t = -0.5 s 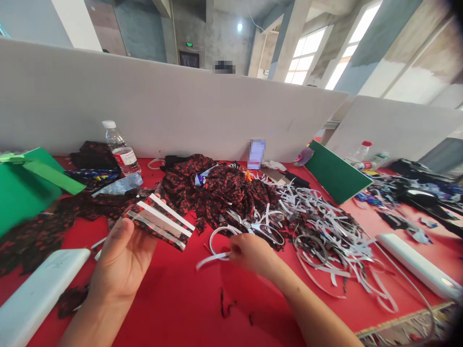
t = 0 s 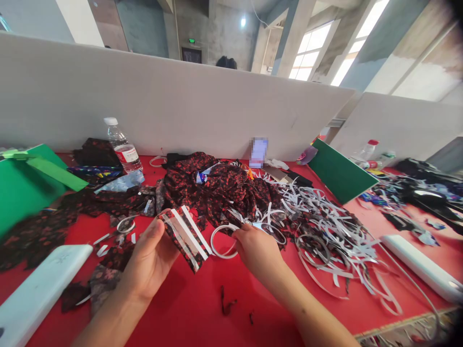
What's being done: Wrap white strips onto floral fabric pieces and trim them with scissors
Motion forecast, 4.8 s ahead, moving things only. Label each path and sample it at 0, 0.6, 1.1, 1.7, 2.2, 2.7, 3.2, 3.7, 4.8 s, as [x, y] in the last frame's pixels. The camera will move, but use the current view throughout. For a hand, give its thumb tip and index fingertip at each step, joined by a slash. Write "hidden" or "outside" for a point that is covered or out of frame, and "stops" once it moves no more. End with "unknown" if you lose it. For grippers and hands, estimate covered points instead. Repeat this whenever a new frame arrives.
floral fabric-wrapped card: [185, 237] [200, 243] [188, 234] [180, 232] [208, 260] [213, 253] [214, 256] [213, 256] [217, 273]
white backing strip: [190, 234] [199, 233] [191, 232] [183, 230] [211, 256] hidden hidden hidden [220, 270]
white backing strip: [197, 230] [207, 231] [199, 230] [190, 227] hidden hidden hidden hidden [225, 273]
left hand: [166, 218]/[173, 210] [189, 231]/[192, 223] [173, 220]/[177, 217] [161, 218]/[170, 209] [204, 253]/[204, 237] [209, 269]/[214, 256] [211, 273]/[218, 262] [211, 272]/[217, 262] [213, 253]/[216, 248]
right hand: [242, 240]/[236, 243] [196, 295]/[193, 246] [186, 323]/[187, 266] [191, 316]/[177, 304] [219, 246]/[216, 248] [223, 251]/[220, 256] [225, 254]/[222, 258] [225, 254]/[222, 258] [226, 246]/[225, 252]

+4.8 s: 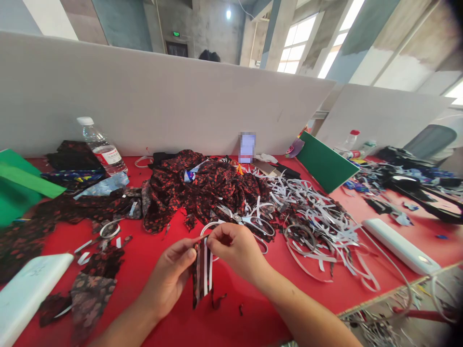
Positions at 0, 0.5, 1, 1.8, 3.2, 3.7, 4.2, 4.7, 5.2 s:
floral fabric-wrapped card: [202, 271] [204, 272] [205, 271] [206, 271] [200, 270] [199, 271] [198, 271] [197, 270] [196, 263]
right hand: [212, 243]/[210, 249] [208, 237]/[204, 237] [206, 237]/[206, 238] [207, 238]/[206, 240] [207, 241]/[203, 239] [207, 240]/[200, 241] [207, 241]/[197, 239] [207, 242]/[200, 246] [206, 244]/[205, 244]

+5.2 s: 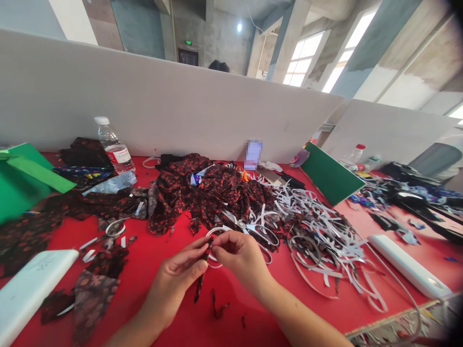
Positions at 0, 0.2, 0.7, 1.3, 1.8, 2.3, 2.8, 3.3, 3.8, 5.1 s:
floral fabric-wrapped card: [203, 268] [204, 258] [204, 261] [203, 265] [201, 285] [190, 262] [199, 236] [198, 254] [206, 263] [206, 263]
white backing strip: hidden hidden hidden hidden [204, 287] [189, 264] [197, 236] [200, 254] hidden hidden
white backing strip: hidden hidden hidden hidden [211, 288] [193, 273] [198, 247] [197, 266] [205, 273] hidden
left hand: [204, 260]/[206, 247] [205, 268]/[212, 254] [206, 274]/[217, 259] [201, 262]/[202, 249] [200, 258]/[200, 256] [191, 242]/[199, 247] [184, 251]/[179, 218] [191, 260]/[188, 242] [203, 271]/[198, 260] [205, 273]/[201, 272]
right hand: [213, 250]/[212, 250] [215, 253]/[214, 253] [219, 258]/[217, 259] [214, 254]/[217, 253] [209, 253]/[210, 251] [217, 244]/[220, 243] [218, 233]/[224, 240] [213, 249]/[210, 250] [213, 257]/[209, 262] [212, 258]/[212, 265]

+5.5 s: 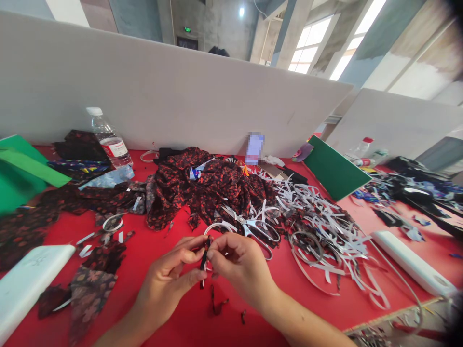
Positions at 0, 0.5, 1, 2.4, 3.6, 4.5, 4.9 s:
floral fabric-wrapped card: [205, 260] [204, 262] [204, 261] [205, 258] [201, 256] [207, 260] [201, 245]
white backing strip: hidden hidden hidden hidden hidden [209, 260] [213, 239]
white backing strip: hidden hidden hidden hidden hidden [210, 273] [201, 257]
left hand: [204, 270]/[200, 268] [202, 267]/[197, 263] [203, 269]/[202, 268] [204, 272]/[206, 267] [197, 269]/[206, 263] [205, 273]/[202, 240] [187, 260]/[181, 228]
right hand: [211, 254]/[211, 261] [208, 251]/[211, 261] [209, 253]/[210, 261] [208, 254]/[211, 262] [214, 261]/[209, 263] [217, 259]/[216, 260] [229, 238]/[226, 241]

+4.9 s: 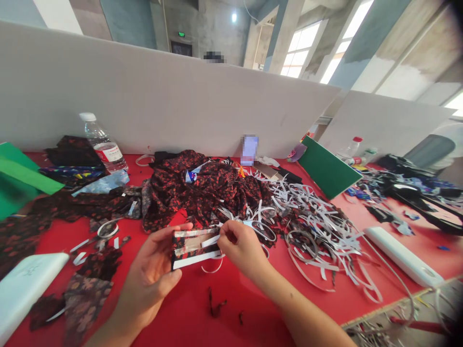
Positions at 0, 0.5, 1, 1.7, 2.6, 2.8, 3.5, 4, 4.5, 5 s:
floral fabric-wrapped card: [197, 247] [185, 245] [203, 288] [205, 279] [201, 262] [200, 263] [200, 263] [199, 263] [198, 261] [197, 260]
white backing strip: [197, 259] [182, 259] [195, 296] [204, 284] hidden hidden hidden hidden hidden hidden
left hand: [183, 262]/[176, 231] [158, 252]/[165, 221] [182, 264]/[194, 242] [196, 261]/[200, 239] [200, 276]/[197, 245] [200, 276]/[198, 245] [201, 273]/[200, 243] [201, 274]/[200, 244] [200, 271]/[199, 242] [198, 269]/[197, 241]
right hand: [225, 239]/[223, 243] [248, 212]/[242, 211] [211, 262]/[188, 259] [204, 258]/[200, 263] [205, 269]/[204, 274] [204, 269]/[204, 273] [204, 266]/[205, 277] [205, 267]/[205, 276] [206, 264]/[206, 276] [207, 262]/[207, 273]

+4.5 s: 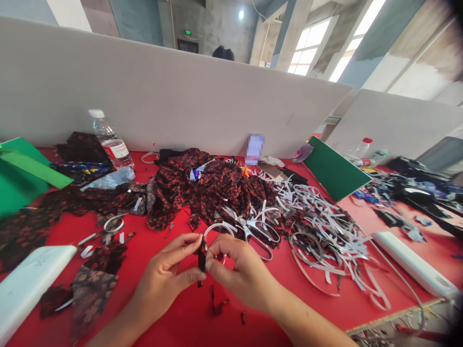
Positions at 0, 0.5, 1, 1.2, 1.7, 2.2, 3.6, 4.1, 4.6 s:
floral fabric-wrapped card: [202, 259] [201, 257] [200, 255] [199, 253] [200, 255] [205, 258] [206, 256] [188, 244] [187, 235]
white backing strip: hidden hidden hidden hidden hidden hidden [212, 259] [243, 229] hidden
left hand: [204, 269]/[203, 240] [202, 267]/[201, 239] [201, 266]/[198, 237] [199, 262]/[197, 234] [200, 263]/[204, 238] [202, 269]/[202, 240] [199, 270]/[196, 238] [160, 242]/[167, 217] [160, 230]/[167, 214]
right hand: [210, 262]/[210, 274] [211, 260]/[210, 271] [209, 259]/[208, 270] [210, 261]/[206, 268] [218, 264]/[214, 269] [217, 264]/[212, 268] [223, 248]/[218, 253] [257, 211]/[253, 213] [211, 262]/[215, 210]

